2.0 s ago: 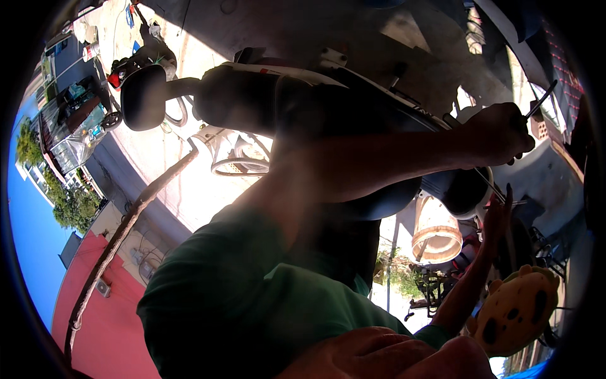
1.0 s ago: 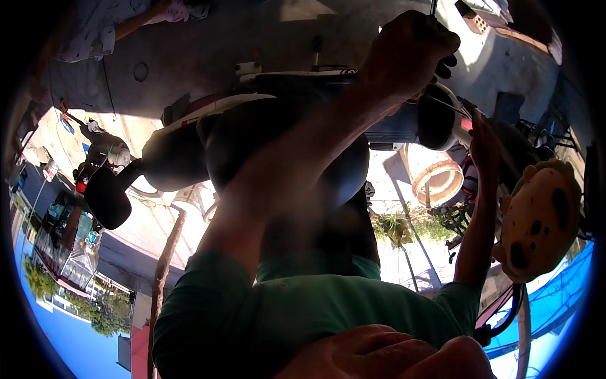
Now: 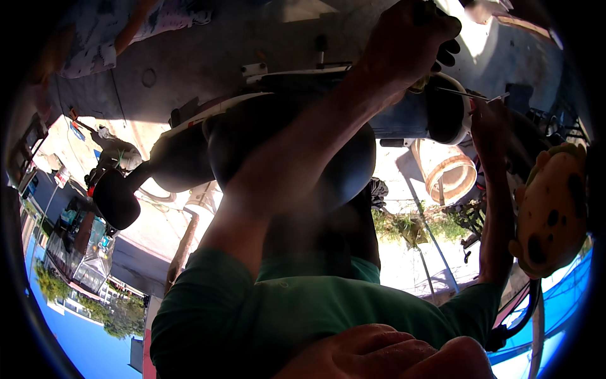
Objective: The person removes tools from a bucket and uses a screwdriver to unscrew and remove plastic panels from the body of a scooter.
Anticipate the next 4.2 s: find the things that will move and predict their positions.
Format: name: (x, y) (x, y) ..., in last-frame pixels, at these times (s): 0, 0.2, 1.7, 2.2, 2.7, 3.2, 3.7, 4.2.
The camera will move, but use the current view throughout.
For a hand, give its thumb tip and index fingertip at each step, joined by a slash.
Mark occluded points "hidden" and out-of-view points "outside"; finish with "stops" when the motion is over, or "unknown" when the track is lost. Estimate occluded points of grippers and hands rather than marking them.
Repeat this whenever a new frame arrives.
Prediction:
yellow-handled screwdriver: (423, 57) (426, 66) (414, 77) (415, 70) (419, 80) (471, 79) (463, 98) (454, 102)
metal T-handle wrench: (466, 95) (471, 103) (457, 130) (418, 191) (388, 161) stops
left hand: (456, 17)/(449, 28) (458, 19)/(453, 31) (458, 23)/(449, 33) (450, 22)/(444, 28) (443, 16)/(453, 35) (481, 53)/(467, 57) (469, 37)/(459, 47) (475, 44)/(462, 67)
right hand: (481, 113)/(477, 101) (479, 124)/(477, 107) (479, 155)/(475, 154) (421, 207)/(419, 207) (404, 167)/(399, 163) (474, 111)/(470, 90) (470, 113)/(469, 107) (456, 105)/(463, 103)

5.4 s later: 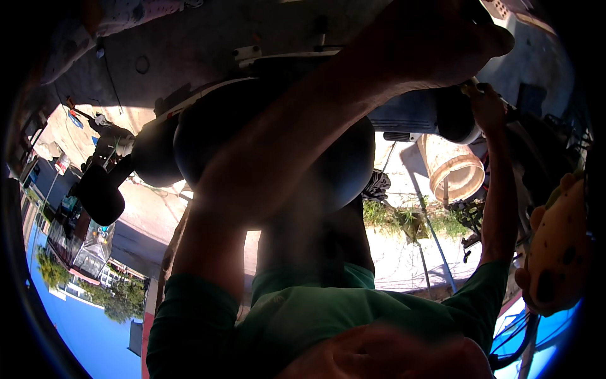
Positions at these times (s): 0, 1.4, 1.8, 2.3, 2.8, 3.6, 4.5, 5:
yellow-handled screwdriver: (469, 88) hidden hidden hidden hidden hidden (362, 13) (356, 9)
left hand: (514, 37)/(488, 49) (515, 43)/(495, 58) (509, 41)/(493, 47) (492, 50)/(484, 37) (513, 36)/(494, 46) (481, 119)/(461, 88) (432, 93)/(423, 62) (430, 92)/(419, 59)
right hand: (475, 93)/(476, 86) (444, 82)/(446, 81) (442, 82)/(444, 82) (432, 121)/(437, 117) (430, 125)/(434, 129) (389, 155)/(388, 158) (369, 23)/(371, 21) (366, 24)/(365, 17)

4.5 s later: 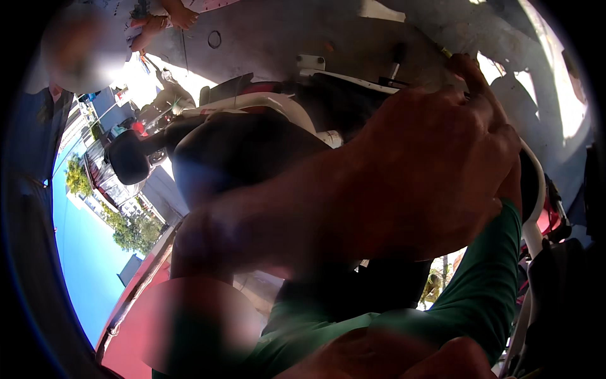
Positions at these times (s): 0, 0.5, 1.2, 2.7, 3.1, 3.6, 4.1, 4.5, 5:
yellow-handled screwdriver: (445, 51) (440, 45) (484, 229) (476, 238) (481, 235) (490, 239) stops
left hand: (472, 204)/(481, 153) (473, 198)/(479, 146) (531, 231)/(514, 158) (528, 271)/(531, 171) (539, 293)/(535, 194) (534, 287)/(537, 194) (536, 296)/(537, 209) (536, 291)/(532, 211) (531, 294)/(530, 208)
right hand: (450, 65)/(453, 63) (447, 66)/(448, 57) (492, 249)/(489, 234) (465, 257)/(473, 242) (473, 254)/(482, 238) (493, 252)/(499, 241) (495, 250)/(502, 238) (495, 250)/(503, 240) (490, 256)/(498, 241)

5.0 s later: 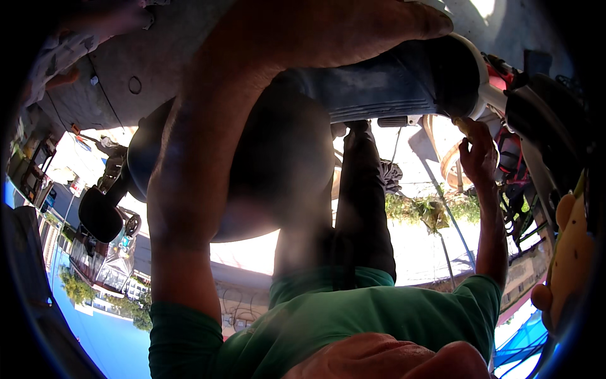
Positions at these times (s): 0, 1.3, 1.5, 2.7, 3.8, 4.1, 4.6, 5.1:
yellow-handled screwdriver: (457, 122) (464, 71) (463, 70) (459, 53) (473, 67) (419, 123) (426, 122) (431, 143)
left hand: (479, 36)/(425, 5) (471, 17)/(417, 3) (471, 10)/(419, 0) (463, 12)/(417, 2) (474, 3)/outside (475, 14)/(437, 5) (432, 13)/(418, 8) (436, 11)/(410, 1)
right hand: (466, 137)/(466, 119) (471, 79)/(478, 75) (471, 76)/(476, 72) (473, 60)/(474, 47) (482, 82)/(488, 71) (417, 127)/(425, 127) (418, 134)/(423, 135) (425, 156)/(423, 162)

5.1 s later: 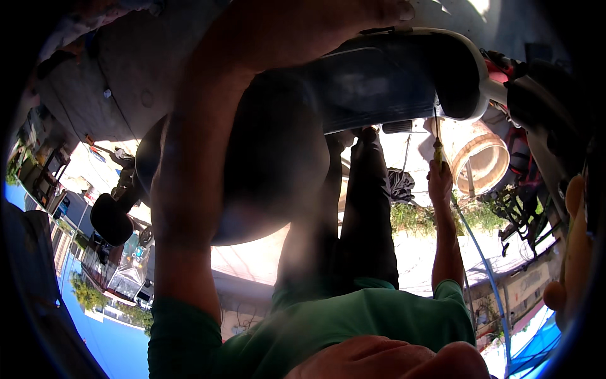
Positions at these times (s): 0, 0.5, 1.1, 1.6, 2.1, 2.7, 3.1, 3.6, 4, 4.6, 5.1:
yellow-handled screwdriver: (438, 147) (347, 65) (441, 139) (449, 142) (447, 145) (445, 134) (458, 138) (467, 175) (481, 125) (444, 100) (434, 100)
left hand: outside (411, 25)/outside outside outside (425, 3)/outside outside outside unknown
right hand: (433, 161)/(432, 167) (347, 72)/(344, 61) (446, 151)/(435, 154) (446, 150)/(447, 153) (452, 156)/(443, 153) (439, 152)/(438, 147) (441, 147)/(442, 145) (459, 186)/(458, 188) (478, 140)/(484, 131) (453, 106)/(455, 101) (455, 127)/(459, 122)

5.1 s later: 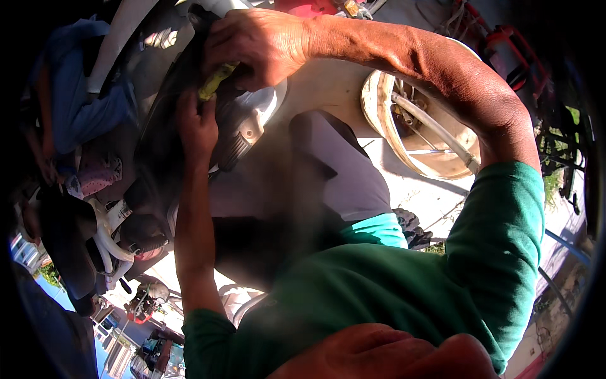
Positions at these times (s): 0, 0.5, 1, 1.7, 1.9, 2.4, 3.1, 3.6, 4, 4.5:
yellow-handled screwdriver: (212, 85) (204, 84) (201, 85) (200, 84) (199, 86) (194, 88) (212, 74) (211, 71) (208, 67) (225, 64)
left hand: (213, 95)/(203, 90) (208, 95)/(200, 91) (207, 94)/(196, 91) (208, 94)/(197, 92) (207, 95)/(195, 91) (203, 95)/(192, 93) (216, 89)/(203, 91) (215, 86)/(206, 91) (213, 84)/(207, 91) (232, 91)/(221, 94)
right hand: (239, 79)/(208, 70) (404, 63)/(399, 58) (406, 123)/(404, 118) (420, 134)/(416, 127) (434, 144)/(426, 134) (411, 128)/(412, 123) (404, 112)/(406, 106) (413, 103)/(416, 97) (435, 70)/(438, 66) (310, 108)/(299, 97)

